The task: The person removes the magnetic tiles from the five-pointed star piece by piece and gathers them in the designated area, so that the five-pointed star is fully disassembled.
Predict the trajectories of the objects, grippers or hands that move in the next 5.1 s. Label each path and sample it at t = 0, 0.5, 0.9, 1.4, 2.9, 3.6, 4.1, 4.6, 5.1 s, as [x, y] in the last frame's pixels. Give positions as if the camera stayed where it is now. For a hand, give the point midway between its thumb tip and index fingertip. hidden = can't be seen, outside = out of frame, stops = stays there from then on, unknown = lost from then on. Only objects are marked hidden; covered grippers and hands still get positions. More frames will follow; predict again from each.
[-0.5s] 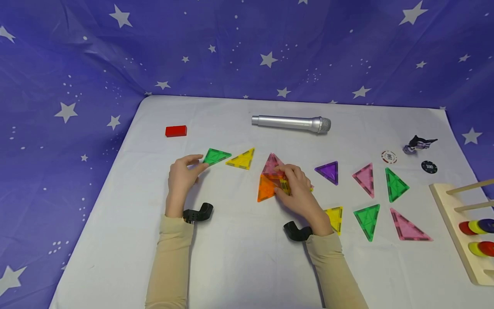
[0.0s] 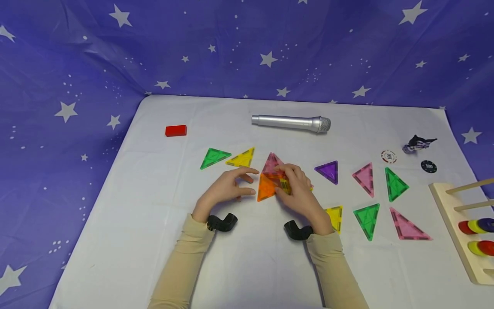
orange triangular magnetic tile: [266, 188] [267, 188] [262, 187] [205, 159] [186, 160] stops
left hand: [255, 182] [266, 189] [259, 186] [201, 157] [253, 164] [276, 169] stops

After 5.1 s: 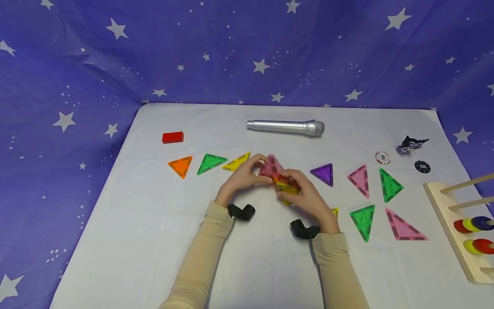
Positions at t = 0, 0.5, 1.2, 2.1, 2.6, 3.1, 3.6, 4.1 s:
pink triangular magnetic tile: [269, 169] [267, 172] [249, 179] [233, 185] [238, 186] stops
pink triangular magnetic tile: hidden hidden [273, 169] [273, 169] [274, 170] [275, 169] [274, 168] [255, 163]
left hand: [270, 173] [273, 173] [254, 182] [236, 184] [273, 166] [281, 171] [278, 170] [254, 167]

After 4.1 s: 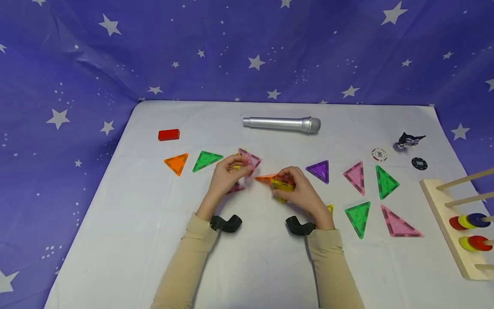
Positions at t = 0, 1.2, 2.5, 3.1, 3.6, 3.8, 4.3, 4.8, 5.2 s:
pink triangular magnetic tile: [249, 160] [196, 186] [198, 191] stops
orange triangular magnetic tile: [266, 179] [266, 179] [269, 173] [193, 182] [167, 194] stops
left hand: [248, 164] [220, 188] [262, 171] [186, 182] [158, 191] [161, 191] [194, 177] [271, 181] [273, 182]

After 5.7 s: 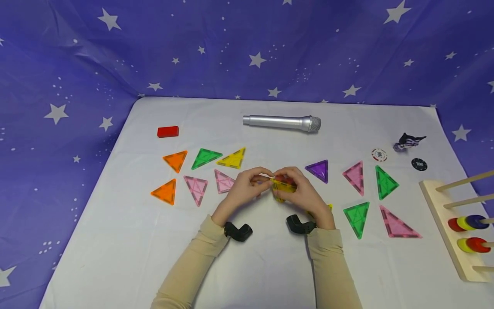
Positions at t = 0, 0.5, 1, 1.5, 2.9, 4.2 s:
yellow triangular magnetic tile: [278, 185] [277, 185] [273, 186] [264, 187] [223, 218] [223, 218]
left hand: [272, 182] [272, 181] [267, 181] [261, 184] [239, 194] [282, 190]

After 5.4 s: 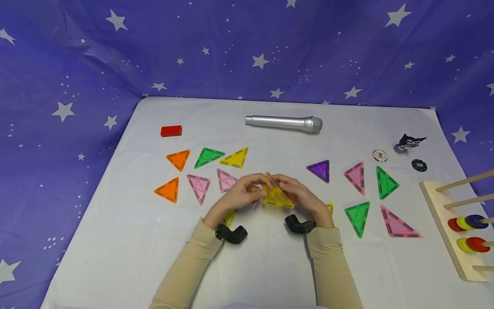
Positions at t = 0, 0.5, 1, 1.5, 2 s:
yellow right-triangle magnetic tile: [275, 195] [265, 196] [255, 195] [219, 204] [193, 217]
pink triangular magnetic tile: [278, 184] [275, 185] [274, 185] [287, 162] [280, 163]
left hand: [267, 192] [260, 189] [251, 192] [217, 201] [190, 214]
right hand: [272, 181] [277, 186] [279, 187] [290, 166] [280, 168]

